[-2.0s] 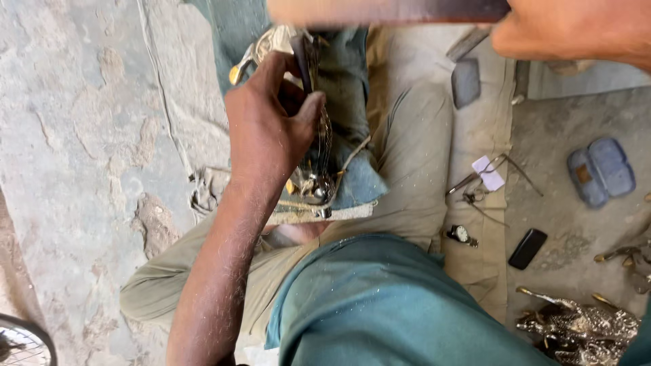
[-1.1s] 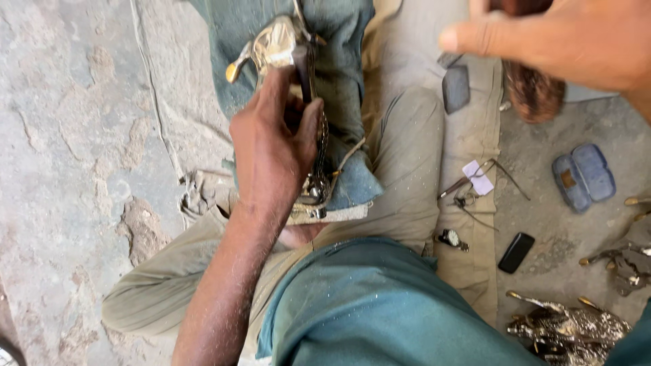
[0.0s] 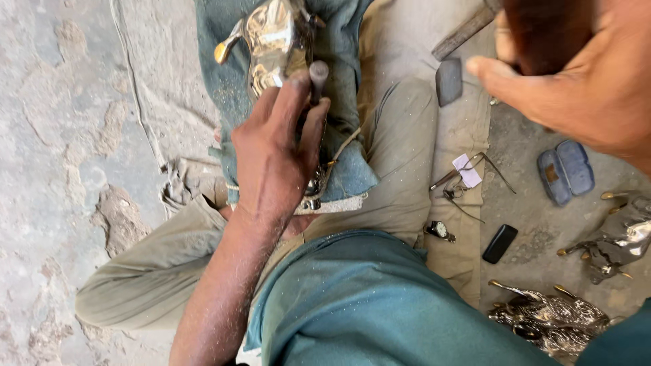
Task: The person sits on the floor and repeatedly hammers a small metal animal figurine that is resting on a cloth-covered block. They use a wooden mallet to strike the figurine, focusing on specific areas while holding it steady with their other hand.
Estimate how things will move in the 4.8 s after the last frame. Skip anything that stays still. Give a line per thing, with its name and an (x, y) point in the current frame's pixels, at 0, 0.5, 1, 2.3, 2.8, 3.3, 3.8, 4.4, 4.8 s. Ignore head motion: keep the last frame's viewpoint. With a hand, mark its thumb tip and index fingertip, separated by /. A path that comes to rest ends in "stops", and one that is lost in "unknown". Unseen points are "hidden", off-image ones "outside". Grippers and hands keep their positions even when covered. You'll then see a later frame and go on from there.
wooden mallet stick: (546, 33) (436, 75) (439, 75) (430, 106) (495, 100) (460, 122) (430, 141) (427, 149) (460, 135)
small metal punch: (314, 89) (306, 108) (299, 109) (285, 139) (271, 145) (279, 162) (288, 180) (278, 184) (281, 185)
left hand: (322, 106)/(311, 78) (313, 124)/(300, 91) (300, 132)/(288, 99) (284, 163)/(275, 134) (279, 170)/(267, 145) (277, 176)/(273, 150) (275, 197)/(277, 173) (277, 195)/(273, 171) (275, 199)/(270, 172)
right hand: (481, 76)/(506, 51) (475, 126)/(496, 82) (491, 107)/(505, 85) (479, 130)/(498, 117) (501, 130)/(502, 109) (458, 136)/(478, 114) (491, 138)/(499, 121) (491, 151)/(499, 138) (467, 143)/(483, 123)

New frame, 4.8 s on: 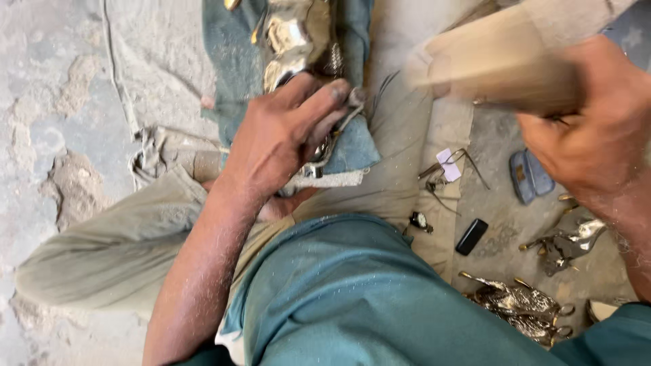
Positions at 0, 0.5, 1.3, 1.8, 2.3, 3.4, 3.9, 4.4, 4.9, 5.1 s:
wooden mallet stick: (509, 69) (469, 82) (533, 114) (498, 117) (527, 134) (438, 125) (456, 125) (444, 133) (484, 148) (540, 60)
small metal punch: (352, 101) (353, 97) (370, 91) (363, 104) (348, 97) (318, 85) (305, 71) (304, 90) outside outside
left hand: (341, 117)/(347, 85) (340, 117)/(346, 89) (330, 104)/(366, 73) (305, 111)/(351, 86) (305, 91)/(345, 76) (268, 73)/(318, 55) (258, 72)/(303, 46) (256, 76)/(299, 66) (253, 35)/outside (285, 19)/outside
right hand: (512, 78)/(532, 56) (524, 102)/(538, 88) (449, 180)/(469, 142) (445, 148)/(462, 140) (441, 161)/(467, 147) (441, 136)/(465, 123) (443, 140)/(471, 119) (439, 156)/(457, 138) (407, 178)/(415, 166) (455, 146)/(473, 119)

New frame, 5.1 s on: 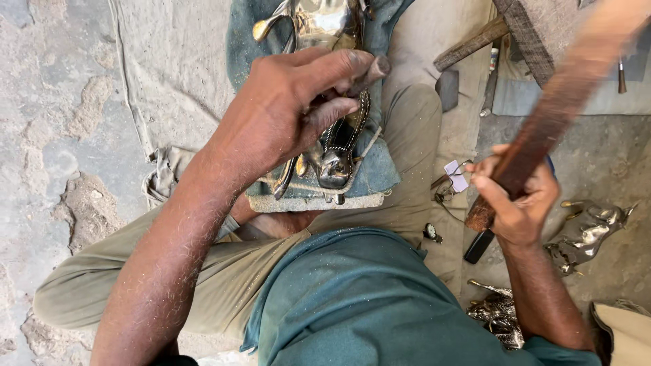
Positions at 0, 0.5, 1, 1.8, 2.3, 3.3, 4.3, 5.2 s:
wooden mallet stick: (554, 114) (557, 118) (594, 129) (464, 115) (469, 80) (448, 109) (555, 96) (506, 108)
small metal punch: (364, 78) (393, 108) (359, 100) (356, 96) (363, 94) hidden (364, 107) (364, 106)
left hand: (356, 104)/(367, 65) (338, 106)/(392, 88) (334, 111)/(359, 82) (354, 111)/(363, 74) (350, 114)/(361, 80) (354, 118)/(368, 88) (354, 128)/(360, 100) (357, 127)/(361, 102)
right hand: (480, 182)/(495, 159) (464, 154)/(496, 139) (485, 150)/(514, 127) (497, 155)/(519, 129) (472, 123)/(499, 104) (482, 146)/(498, 118) (483, 142)/(506, 116) (470, 149)/(487, 127)

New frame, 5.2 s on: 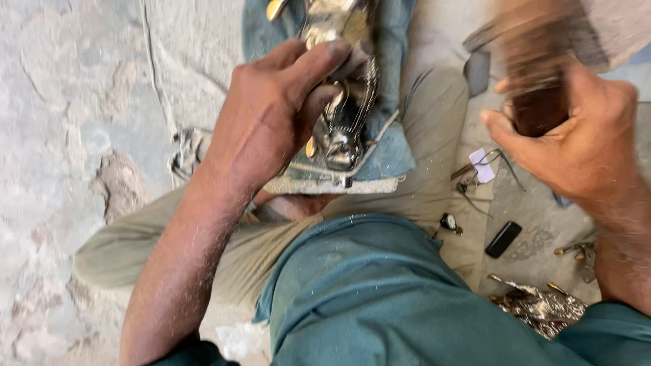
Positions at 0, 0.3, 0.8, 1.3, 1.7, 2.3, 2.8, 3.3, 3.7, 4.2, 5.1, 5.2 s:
wooden mallet stick: (534, 66) (460, 71) (582, 75) (588, 57) (451, 59) (572, 33) (553, 23) outside outside outside outside (507, 86)
small metal punch: (351, 61) (345, 66) (332, 65) (336, 67) (344, 69) (329, 57) (321, 51) (311, 35) (319, 20) (373, 35) (383, 66) (360, 82)
left hand: (343, 88)/(345, 55) (325, 91)/(335, 51) (319, 89)/(324, 62) (323, 93)/(332, 48) (327, 96)/(339, 49) (319, 83)/(326, 34) (312, 77)/(313, 37) (310, 68)/(303, 21) (309, 62)/(310, 6) (347, 57)/(369, 9) (347, 74)/(385, 42) (356, 81)/(391, 52)
right hand: (486, 119)/(509, 92) (476, 113)/(502, 86) (512, 97)/(537, 73) (503, 98)/(525, 99) (500, 80)/(508, 60) (510, 79)/(518, 53) (482, 56)/(494, 21) (490, 37)/(476, 11) (532, 32)/(530, 2) (559, 80)/(592, 51) (589, 73)/(622, 52) (579, 83)/(583, 77)

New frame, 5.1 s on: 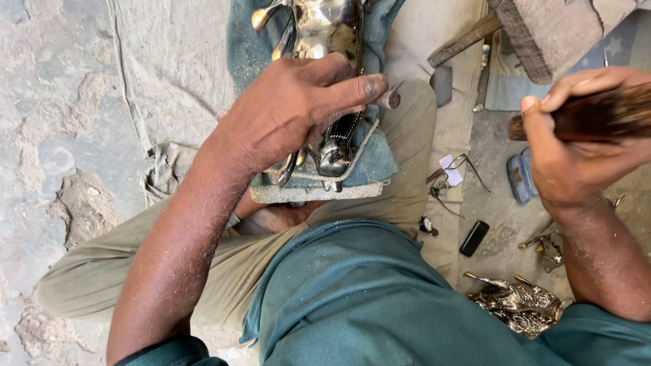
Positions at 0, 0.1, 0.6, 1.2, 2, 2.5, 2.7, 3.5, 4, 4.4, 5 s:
wooden mallet stick: (602, 115) (472, 110) (594, 119) (580, 112) (451, 139) (417, 144) (417, 144) (420, 142) (435, 144) (462, 155) (452, 173)
small metal punch: (380, 99) (361, 111) (391, 100) (395, 99) hidden hidden hidden hidden (365, 172) (398, 155) (403, 156)
left hand: (350, 105)/(382, 80) (357, 110)/(386, 87) (364, 114)/(392, 84) (373, 118)/(393, 86) (368, 235)/(368, 248) outside outside (389, 340)/(379, 332) (354, 188)/(360, 164) (360, 174)/(394, 141) (345, 189)/(398, 145)
right hand: (531, 101)/(552, 87) (524, 108)/(527, 104) (524, 119)/(540, 106) (506, 133)/(526, 128) (412, 175)/(421, 156) (398, 169)/(400, 148) (398, 170)/(400, 149) (400, 167)/(403, 147) (419, 179)/(426, 155) (421, 203)/(434, 190) (448, 196)/(466, 188)

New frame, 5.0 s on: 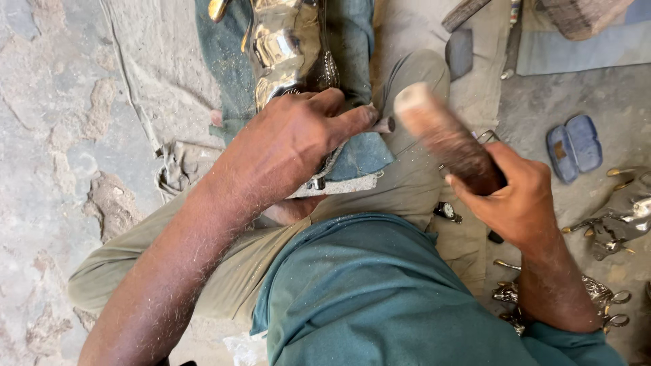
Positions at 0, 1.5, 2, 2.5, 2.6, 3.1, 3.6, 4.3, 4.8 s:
wooden mallet stick: (456, 144) (544, 93) (441, 132) (445, 126) (504, 105) (433, 133) (546, 142) (527, 105) (494, 112)
small metal punch: (376, 126) (349, 125) (333, 132) (323, 135) (321, 127) (311, 132) (313, 131) (309, 141) (307, 134)
left hand: (306, 173)/(366, 112) (323, 146)/(342, 112) (311, 152)/(329, 119) (301, 155)/(316, 127) (301, 150)/(310, 122) (294, 152)/(301, 124) (292, 154)/(297, 130) (283, 180)/(290, 141) (290, 156)/(292, 133)
right hand: (451, 175)/(473, 164) (467, 156)/(494, 149) (454, 162)/(476, 149) (442, 161)/(471, 150) (448, 159)/(477, 146) (449, 166)/(474, 153) (464, 145)/(478, 141) (460, 154)/(477, 134) (466, 146)/(467, 125)

